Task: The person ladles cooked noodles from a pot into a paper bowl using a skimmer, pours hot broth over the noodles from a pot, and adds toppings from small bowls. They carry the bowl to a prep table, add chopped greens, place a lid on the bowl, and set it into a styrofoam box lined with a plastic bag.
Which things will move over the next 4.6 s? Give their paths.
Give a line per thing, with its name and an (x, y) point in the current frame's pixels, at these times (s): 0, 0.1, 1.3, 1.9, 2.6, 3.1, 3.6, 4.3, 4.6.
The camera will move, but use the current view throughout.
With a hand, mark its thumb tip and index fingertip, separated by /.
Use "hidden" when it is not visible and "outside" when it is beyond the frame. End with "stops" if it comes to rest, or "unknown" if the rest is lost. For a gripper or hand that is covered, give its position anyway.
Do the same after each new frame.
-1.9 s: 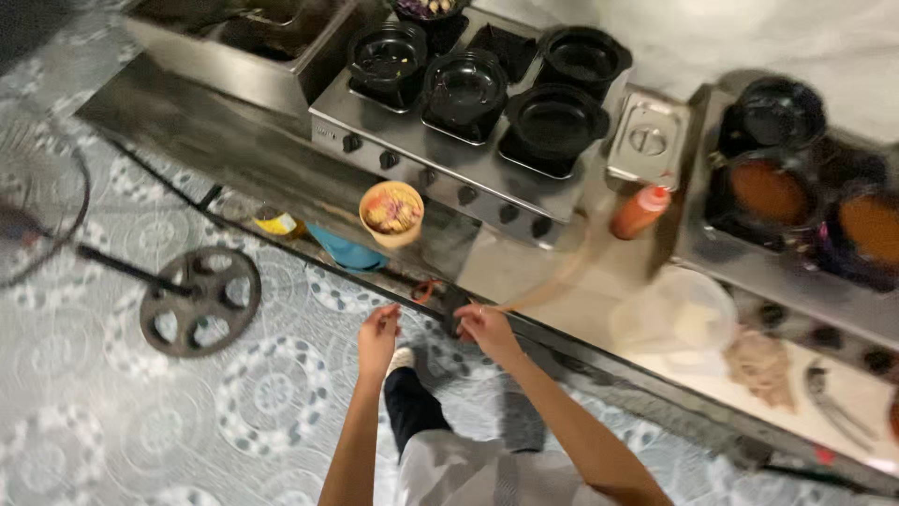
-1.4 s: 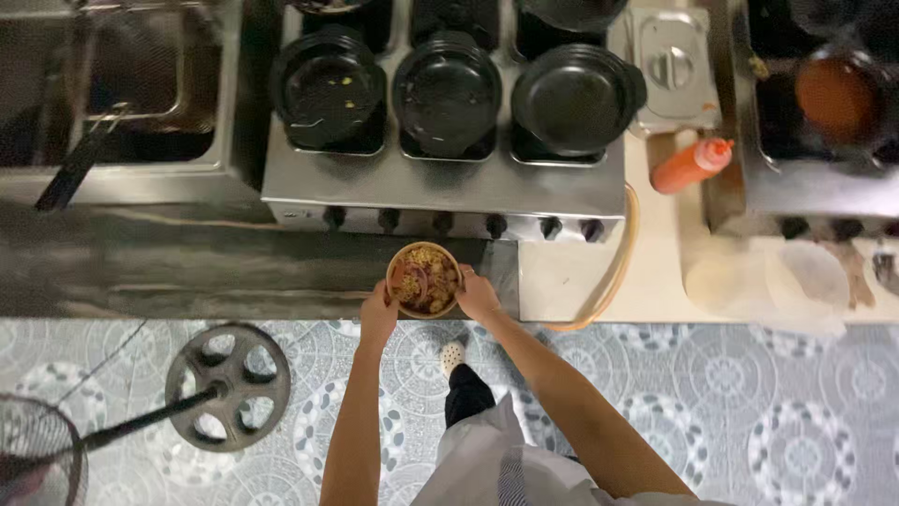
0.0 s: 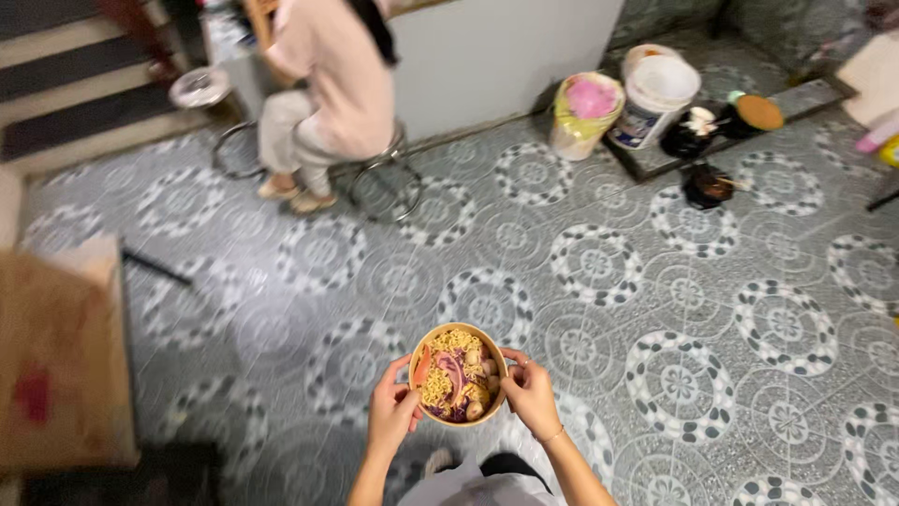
paper bowl of noodles: (458, 374) (476, 314) (491, 13) outside outside stops
left hand: (417, 393)/(413, 358) (434, 329)/(434, 300) (466, 42)/(466, 31) (463, 27)/(455, 17) outside outside outside outside outside
right hand: (503, 380)/(497, 355) (519, 331)/(514, 310) (515, 46)/(515, 37) (494, 11)/(491, 11) (449, 4)/(446, 8) (429, 30)/(425, 33) (429, 37)/(424, 40) (419, 35)/(413, 35) outside

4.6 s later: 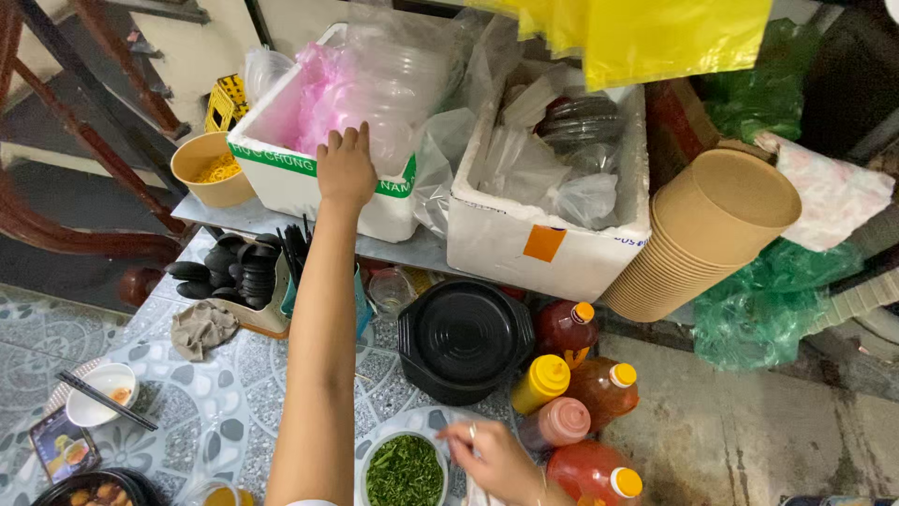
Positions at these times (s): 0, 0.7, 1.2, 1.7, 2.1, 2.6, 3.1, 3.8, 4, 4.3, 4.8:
clear plastic lid: hidden hidden (451, 286) (465, 278) (349, 300) (348, 397) outside outside outside outside outside
clear plastic lid: hidden hidden (463, 289) (472, 279) (451, 287) (373, 268) (304, 251) (304, 251) (304, 251) hidden hidden
left hand: (364, 159)/(362, 124) (376, 155)/(349, 159) (469, 348)/(445, 361) (447, 319)/(457, 324) (315, 332)/(319, 310) (298, 426)/(311, 401) outside (397, 438)/(407, 428) (400, 424)/(401, 424) (407, 430)/(406, 414) outside
right hand: (457, 445)/(447, 441) (434, 356)/(423, 347) (467, 316)/(454, 310) (462, 319)/(459, 295) (490, 289)/(485, 299) (381, 235)/(377, 228) outside outside outside outside outside

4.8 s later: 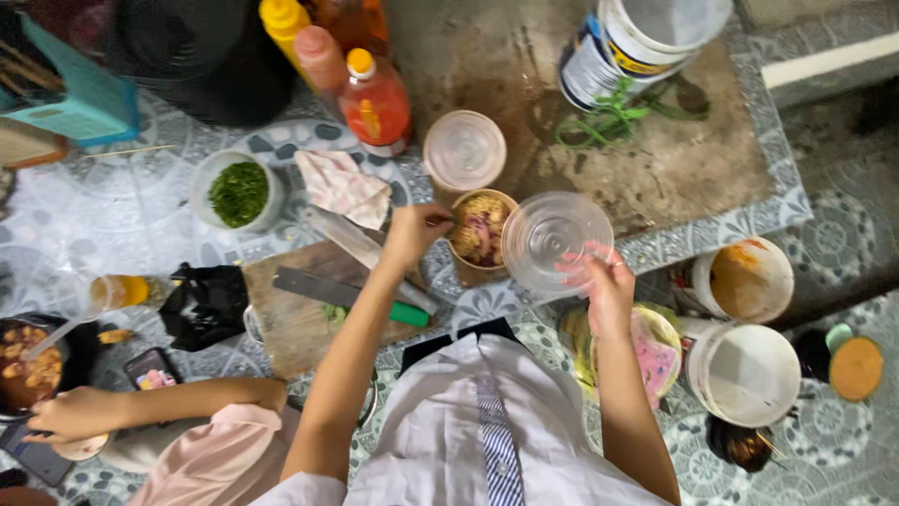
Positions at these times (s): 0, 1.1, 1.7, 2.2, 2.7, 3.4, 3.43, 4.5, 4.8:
paper bowl of noodles: (482, 231) (482, 231) (482, 230) (486, 253) (483, 244) stops
clear plastic lid: (556, 245) (560, 222) (528, 203) (526, 235) (536, 194) (482, 241) stops
pinch of chopped greens: (447, 219) (476, 225) (477, 225) (482, 255) (476, 252) hidden hidden hidden hidden
left hand: (449, 224)/(450, 214) (330, 165)/(325, 156) (452, 233)/(444, 207) (453, 272)/(448, 236) (446, 254)/(442, 229) (446, 235)/(444, 219) (446, 234)/(443, 219) (477, 202)/(471, 201) (473, 204)/(464, 206)
right hand: (588, 258)/(586, 245) (585, 235)/(581, 218) (543, 198)/(522, 193) (537, 219)/(536, 216) (559, 203)/(553, 191) (479, 265)/(478, 231) (476, 261)/(477, 225) (475, 201)/(477, 197) (481, 200)/(485, 202)

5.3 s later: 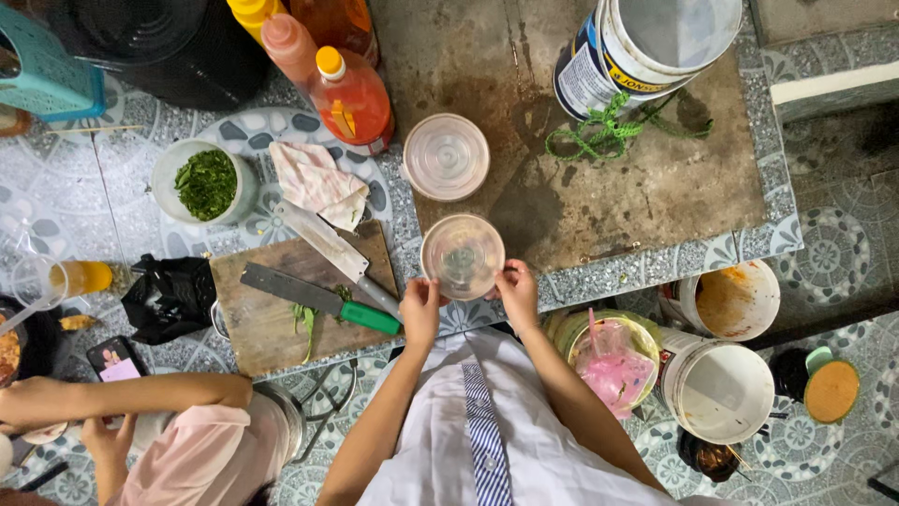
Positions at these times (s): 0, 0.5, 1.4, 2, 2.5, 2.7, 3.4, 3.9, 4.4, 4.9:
paper bowl of noodles: (462, 259) (461, 256) (462, 261) (463, 256) (451, 157) stops
clear plastic lid: (462, 256) (461, 254) (462, 260) (463, 255) (451, 155) stops
left hand: (435, 274)/(434, 282) (443, 274)/(436, 276) (449, 257)/(425, 227) (431, 256)/(423, 255) (418, 155)/(408, 150) (417, 144)/(407, 140) (377, 343)/(377, 334) outside outside outside
right hand: (491, 261)/(494, 255) (487, 259)/(490, 256) (473, 253)/(489, 218) (492, 247)/(498, 231) (493, 154)/(496, 140) (488, 147)/(493, 130) (386, 323)/(380, 323) outside outside outside

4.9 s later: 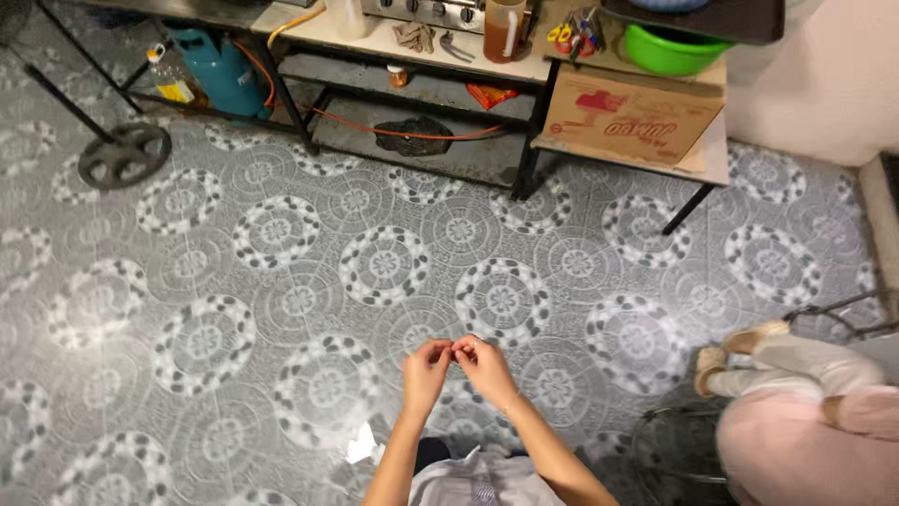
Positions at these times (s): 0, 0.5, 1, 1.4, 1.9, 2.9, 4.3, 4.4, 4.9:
left hand: (447, 350)/(449, 343) (388, 294)/(392, 298) (406, 234)/(414, 230) (488, 338)/(487, 342) outside outside outside outside outside
right hand: (453, 352)/(450, 347) (390, 299)/(388, 296) (419, 246)/(420, 240) (493, 363)/(498, 360) outside outside outside outside outside

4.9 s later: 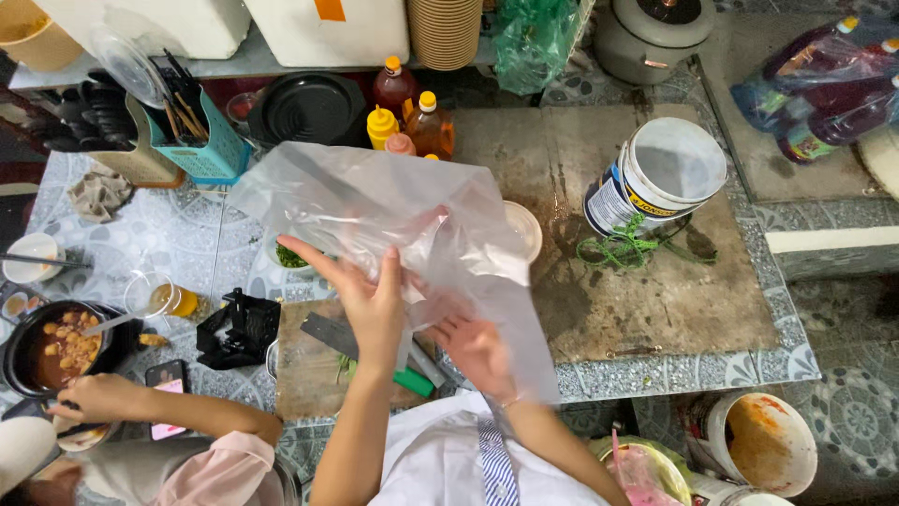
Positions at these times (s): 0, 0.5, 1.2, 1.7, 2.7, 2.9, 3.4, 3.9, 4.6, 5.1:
paper bowl of noodles: (514, 235) (514, 235) (514, 235) (514, 235) (501, 236) (503, 236) (490, 374) (433, 362) (435, 332) (525, 336)
clear plastic lid: (514, 232) (514, 232) (514, 232) (514, 232) (502, 233) (504, 233) (509, 374) (433, 362) (431, 331) (527, 336)
translucent plastic bag: (414, 246) (451, 312) (466, 336) (484, 350) (481, 389) (484, 385) (445, 331) (431, 348) (438, 332) (533, 335)
left hand: (395, 256)/(289, 237) (401, 308)/(347, 288) (386, 326)/(381, 332) (444, 293)/(431, 310) (426, 351)/(434, 357) (439, 349)/(443, 358) (444, 323)/(452, 314) (429, 333)/(430, 323) (365, 324)/(373, 333) (476, 320)/(471, 296)
right hand: (476, 315)/(442, 280) (492, 313)/(483, 326) (556, 329)/(560, 353) (546, 337)/(544, 328) (514, 248)/(514, 257) (522, 247)/(524, 252) (546, 400)/(534, 387) (451, 365)/(447, 356) (521, 344)/(520, 340) (601, 367)/(594, 359)

